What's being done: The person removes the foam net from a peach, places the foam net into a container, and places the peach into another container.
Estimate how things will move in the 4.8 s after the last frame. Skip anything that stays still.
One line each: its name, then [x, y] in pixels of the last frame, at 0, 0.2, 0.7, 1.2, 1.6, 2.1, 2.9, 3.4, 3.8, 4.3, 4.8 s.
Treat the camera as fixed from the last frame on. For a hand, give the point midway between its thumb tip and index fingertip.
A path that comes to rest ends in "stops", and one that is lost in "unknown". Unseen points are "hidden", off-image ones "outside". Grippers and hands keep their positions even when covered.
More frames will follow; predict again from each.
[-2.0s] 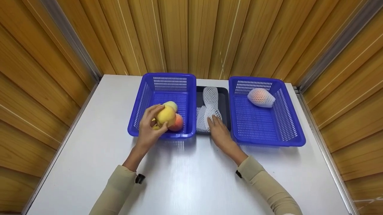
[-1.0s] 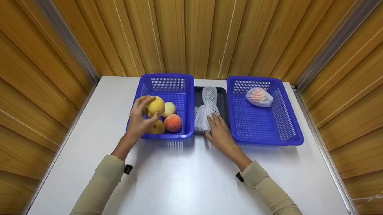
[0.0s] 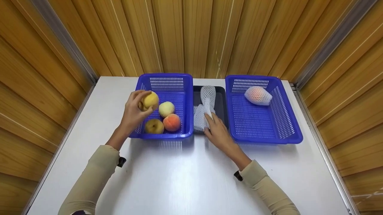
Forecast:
yellow pear: [150, 100] [150, 100] [148, 98] [150, 100] [152, 102] [153, 105] [152, 109] stops
white foam net: [207, 110] [205, 104] [214, 113] [217, 116] stops
left hand: [156, 102] [155, 101] [153, 99] [157, 102] [158, 103] [159, 106] [160, 110] [162, 112] [164, 110] [171, 116] [188, 123]
right hand: [208, 122] [211, 113] [216, 122] [212, 124] [211, 122] [200, 121] [186, 128] [185, 130] [188, 130] [202, 123] [218, 118]

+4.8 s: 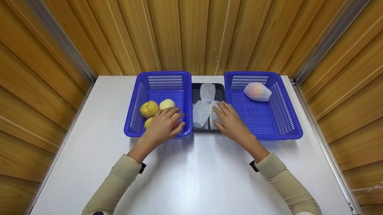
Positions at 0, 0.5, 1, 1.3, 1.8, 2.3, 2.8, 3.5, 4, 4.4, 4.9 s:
large pink and cream peach: [256, 91] [256, 91] [256, 91] [256, 91] [256, 91] [255, 91] [247, 91] [244, 90] [240, 99] [239, 98] [247, 88]
white foam net: [258, 92] [258, 92] [258, 92] [256, 92] [256, 92] [255, 91] [247, 91] [244, 91] [240, 99] [239, 99] [245, 89]
left hand: [187, 121] [201, 123] [216, 130] [227, 135] [232, 127] [238, 124] stops
right hand: [217, 115] [230, 108] [248, 95] [260, 85] [264, 87] [262, 92] [255, 89] [246, 91] [239, 98] [237, 99] [245, 88]

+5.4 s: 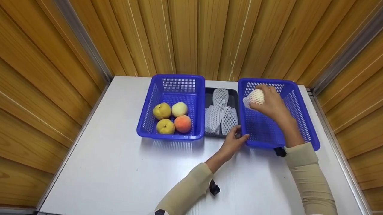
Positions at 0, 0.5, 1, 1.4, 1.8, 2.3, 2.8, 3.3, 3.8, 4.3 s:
large pink and cream peach: [258, 99] [257, 106] [251, 117] [242, 124] [233, 133] [221, 145] [219, 152] [227, 149] [222, 151] [212, 149]
white foam net: [255, 99] [254, 107] [249, 117] [240, 125] [230, 133] [220, 146] [218, 153] [225, 149] [220, 152] [211, 150]
left hand: [251, 133] [251, 133] [244, 132] [231, 135] [219, 146] [210, 155] [208, 155] [207, 156] [209, 154] [206, 151]
right hand: [257, 98] [256, 105] [251, 116] [241, 124] [231, 134] [220, 147] [218, 153] [229, 144] [223, 150] [209, 150]

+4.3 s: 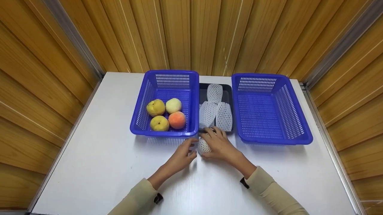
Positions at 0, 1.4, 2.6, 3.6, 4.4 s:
large pink and cream peach: [207, 145] [217, 125] [211, 120] [210, 118] [202, 119]
white foam net: [205, 146] [215, 125] [207, 122] [208, 120] [217, 118]
left hand: [201, 147] [204, 144] [205, 124] [207, 121] [204, 121]
right hand: [203, 146] [215, 125] [211, 116] [212, 114] [226, 113]

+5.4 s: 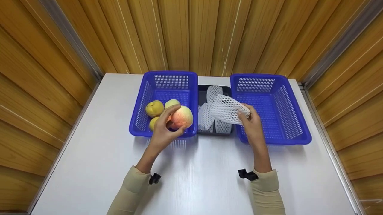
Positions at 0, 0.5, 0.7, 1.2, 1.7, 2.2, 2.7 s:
large pink and cream peach: [182, 118] [181, 118] [181, 118] [177, 118] [176, 116] [174, 109] [168, 97]
white foam net: [229, 109] [230, 109] [229, 108] [227, 106] [225, 106] [224, 102] [212, 94]
left hand: [186, 119] [186, 120] [186, 119] [182, 118] [181, 117] [179, 110] [174, 97]
right hand: [242, 110] [243, 110] [242, 111] [238, 109] [237, 112] [233, 108] [216, 98]

